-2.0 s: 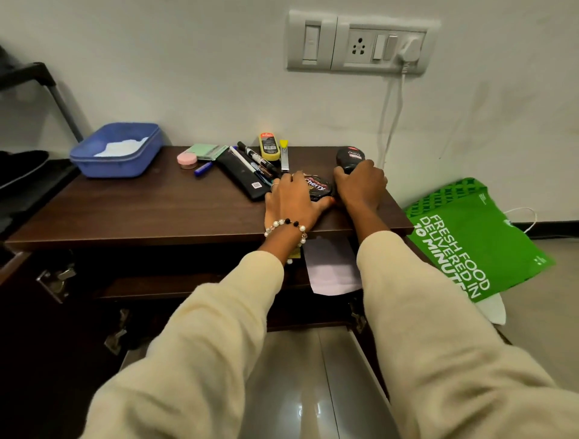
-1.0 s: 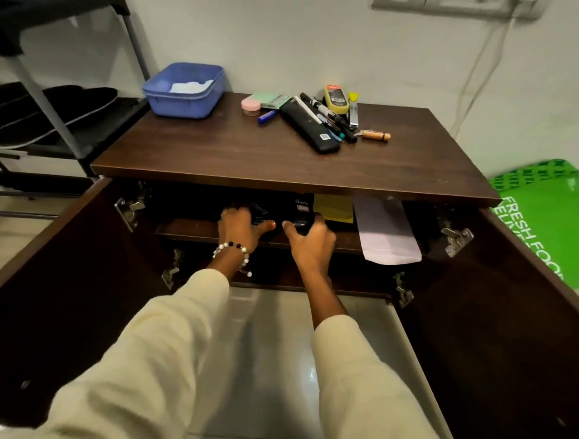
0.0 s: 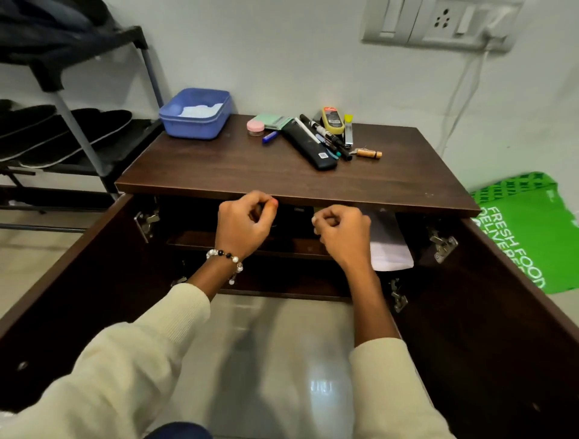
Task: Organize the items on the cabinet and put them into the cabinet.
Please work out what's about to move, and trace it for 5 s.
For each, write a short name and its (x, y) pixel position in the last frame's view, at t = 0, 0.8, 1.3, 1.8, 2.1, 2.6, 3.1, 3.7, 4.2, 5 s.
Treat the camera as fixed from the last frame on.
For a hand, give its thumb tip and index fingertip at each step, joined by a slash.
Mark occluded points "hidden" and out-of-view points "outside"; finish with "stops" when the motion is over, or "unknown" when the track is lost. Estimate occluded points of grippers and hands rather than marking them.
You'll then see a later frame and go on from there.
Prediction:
black remote with white sticker: (309, 146) (298, 129) (288, 127) (289, 126) (289, 122) (284, 119) (231, 234) (214, 214) (216, 217) hidden
yellow shoe brush: (332, 119) (332, 119) (332, 119) (328, 109) (329, 102) (336, 96) (283, 227) (244, 224) (240, 210) hidden
left hand: (272, 197)/(273, 203) (343, 149)/(305, 148) (293, 143)/(283, 151) (287, 138)/(272, 142) (282, 140)/(275, 145) (277, 147)/(266, 141) (210, 275)/(201, 240) (217, 227)/(201, 223) (226, 227)/(212, 231) (237, 189)/(239, 195)
right hand: (319, 216)/(313, 220) (360, 146)/(361, 147) (354, 122)/(354, 123) (317, 109)/(333, 112) (326, 102)/(336, 104) (331, 93)/(346, 93) (284, 230)/(290, 227) (234, 210)/(248, 210) (236, 209)/(242, 210) (266, 225)/(271, 237)

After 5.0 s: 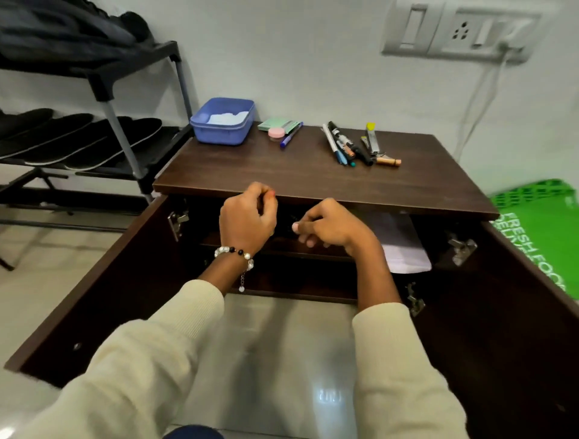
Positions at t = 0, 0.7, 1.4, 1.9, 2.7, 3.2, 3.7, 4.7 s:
copper-colored battery: (388, 161) (388, 161) (393, 155) (413, 140) (264, 240) hidden hidden hidden
copper-colored battery: (347, 150) (347, 150) (353, 148) (358, 146) (225, 233) hidden hidden hidden
left hand: (270, 189)/(271, 196) (336, 146)/(327, 148) (368, 152)/(350, 140) (371, 156)/(357, 136) (229, 245)/(226, 217) (218, 217)/(217, 209) (212, 218)/(209, 207) (345, 154)/(347, 158)
right hand: (295, 225)/(299, 236) (402, 163)/(412, 150) (399, 154)/(405, 152) (418, 144)/(416, 143) (258, 258)/(258, 236) (229, 233)/(236, 214) (226, 229)/(231, 220) (392, 166)/(398, 175)

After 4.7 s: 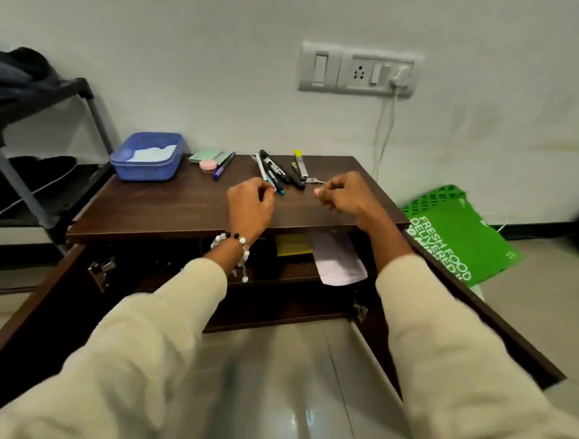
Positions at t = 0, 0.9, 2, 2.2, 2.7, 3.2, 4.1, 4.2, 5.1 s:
silver key: (314, 181) (321, 179) (328, 306) hidden hidden hidden hidden hidden hidden
nail clippers with yellow tips: (300, 165) (310, 155) (310, 306) (312, 289) (317, 293) (323, 298) stops
long black pen: (290, 177) (290, 177) (290, 177) (290, 177) (290, 177) (290, 177) (290, 177) (290, 177) (291, 155)
left hand: (270, 186)/(273, 190) (314, 161)/(296, 162) (300, 308)/(307, 319) (300, 297)/(306, 299) (318, 306)/(310, 297) (320, 311)/(318, 297) (309, 284)/(308, 294) (300, 251)/(294, 270) (293, 165)/(274, 169)
right hand: (313, 193)/(319, 201) (322, 178)/(327, 183) (330, 310)/(334, 307) (330, 295)/(332, 291) (336, 304)/(332, 295) (334, 318)/(325, 299) (338, 281)/(328, 281) (338, 258)/(330, 257) (313, 169)/(314, 183)

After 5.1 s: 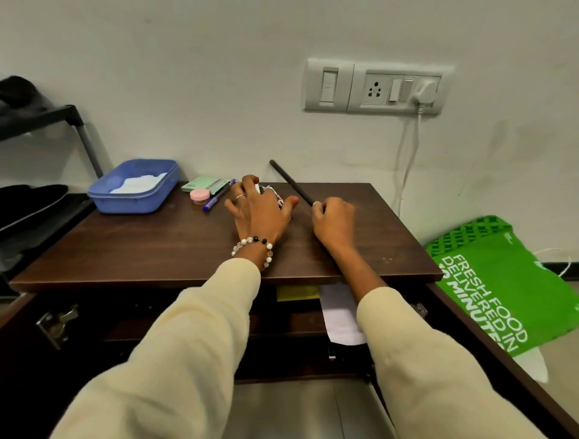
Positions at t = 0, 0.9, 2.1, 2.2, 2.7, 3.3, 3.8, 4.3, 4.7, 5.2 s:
long black pen: (292, 184) (363, 170) (313, 397) (314, 383) hidden hidden hidden hidden hidden hidden
black and white markers: (273, 196) (290, 185) (278, 375) (281, 365) (295, 342) (297, 349) stops
white pen with blue cap: (262, 204) (262, 204) (262, 204) (262, 204) (262, 204) (262, 204) (262, 204) (262, 204) (265, 201) (254, 193)
black pen with teal end: (273, 206) (273, 206) (273, 206) (273, 206) (273, 206) (273, 206) (273, 206) (273, 206) (274, 200) (292, 195)
left hand: (294, 196)/(273, 200) (282, 203)/(273, 213) (270, 394)/(267, 406) (276, 379)/(273, 392) (300, 352)/(286, 358) (275, 358)/(280, 354) (262, 257)/(259, 272) (248, 205)/(248, 209) (276, 200)/(263, 209) (254, 206)/(254, 225)
right hand: (318, 200)/(319, 217) (334, 210)/(328, 217) (319, 428)/(320, 435) (318, 407)/(319, 414) (310, 361)/(317, 365) (329, 379)/(322, 380) (309, 265)/(306, 269) (271, 212)/(284, 224) (277, 208)/(286, 213) (294, 209)/(289, 222)

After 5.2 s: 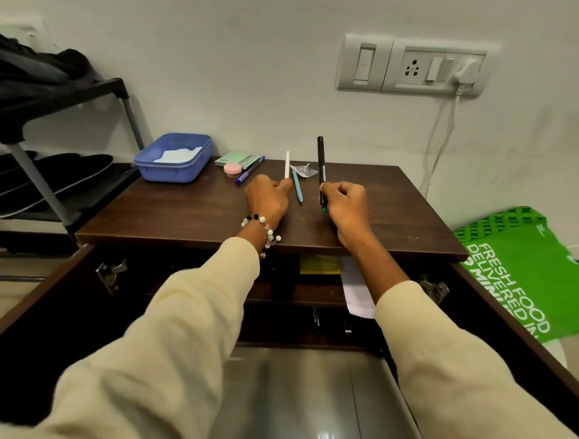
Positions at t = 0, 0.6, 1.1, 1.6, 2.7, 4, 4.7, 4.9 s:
white pen with blue cap: (287, 167) (270, 302) (271, 319) hidden (290, 318) stops
black pen with teal end: (321, 173) (315, 314) (304, 345) (303, 330) hidden hidden hidden hidden
light blue pen: (298, 186) (298, 186) (298, 186) (298, 186) (298, 186) (289, 175) (274, 210) (273, 303)
clear adhesive hook: (305, 170) (305, 170) (305, 170) (305, 170) (305, 170) (306, 174) (313, 241) (292, 328)
left hand: (284, 181)/(284, 199) (271, 330)/(264, 300) (275, 336)/(276, 330) (288, 322)/(279, 320) (274, 246)/(276, 258) (295, 183)/(279, 180) (269, 236)/(264, 209) (268, 328)/(266, 296)
right hand: (323, 185)/(318, 197) (310, 349)/(302, 340) (301, 356)/(307, 357) (298, 322)/(302, 320) (316, 263)/(318, 258) (315, 176)/(313, 171) (315, 251)/(313, 251) (299, 337)/(298, 335)

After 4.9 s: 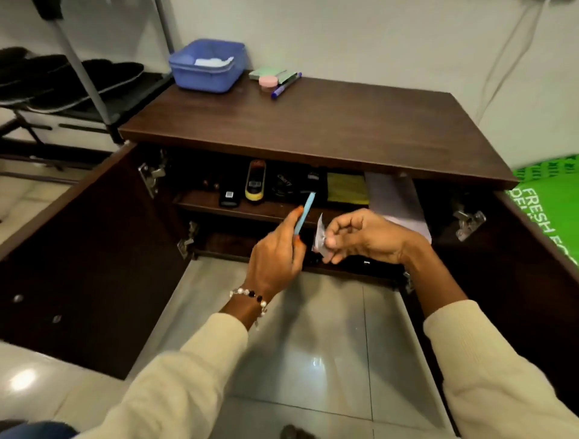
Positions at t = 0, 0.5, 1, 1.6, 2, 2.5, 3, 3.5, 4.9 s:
light blue pen: (304, 214) (280, 240) (288, 249) (286, 245) (286, 245) (286, 245) (286, 245) (286, 245) hidden
clear adhesive hook: (321, 237) (298, 247) (296, 240) (295, 238) (295, 238) (295, 238) (295, 238) (295, 238) hidden
small pink jar: (268, 83) (268, 83) (268, 83) (268, 83) (268, 83) (268, 83) (269, 83) (260, 97) (258, 237)
dark blue capped pen: (286, 85) (286, 85) (286, 85) (286, 85) (286, 85) (286, 85) (289, 90) (312, 99) (279, 251)
left hand: (298, 235)/(297, 207) (275, 245)/(275, 241) (281, 241)/(278, 242) (275, 227)/(278, 229) (236, 120)/(244, 133) (255, 100)/(254, 76) (269, 88)/(270, 69) (276, 101)/(255, 88) (263, 241)/(257, 239)
right hand: (327, 245)/(326, 244) (300, 249)/(302, 253) (301, 238)/(307, 243) (301, 246)/(298, 250) (296, 153)/(291, 154) (280, 103)/(293, 82) (276, 91)/(289, 84) (309, 110)/(319, 108) (270, 241)/(274, 248)

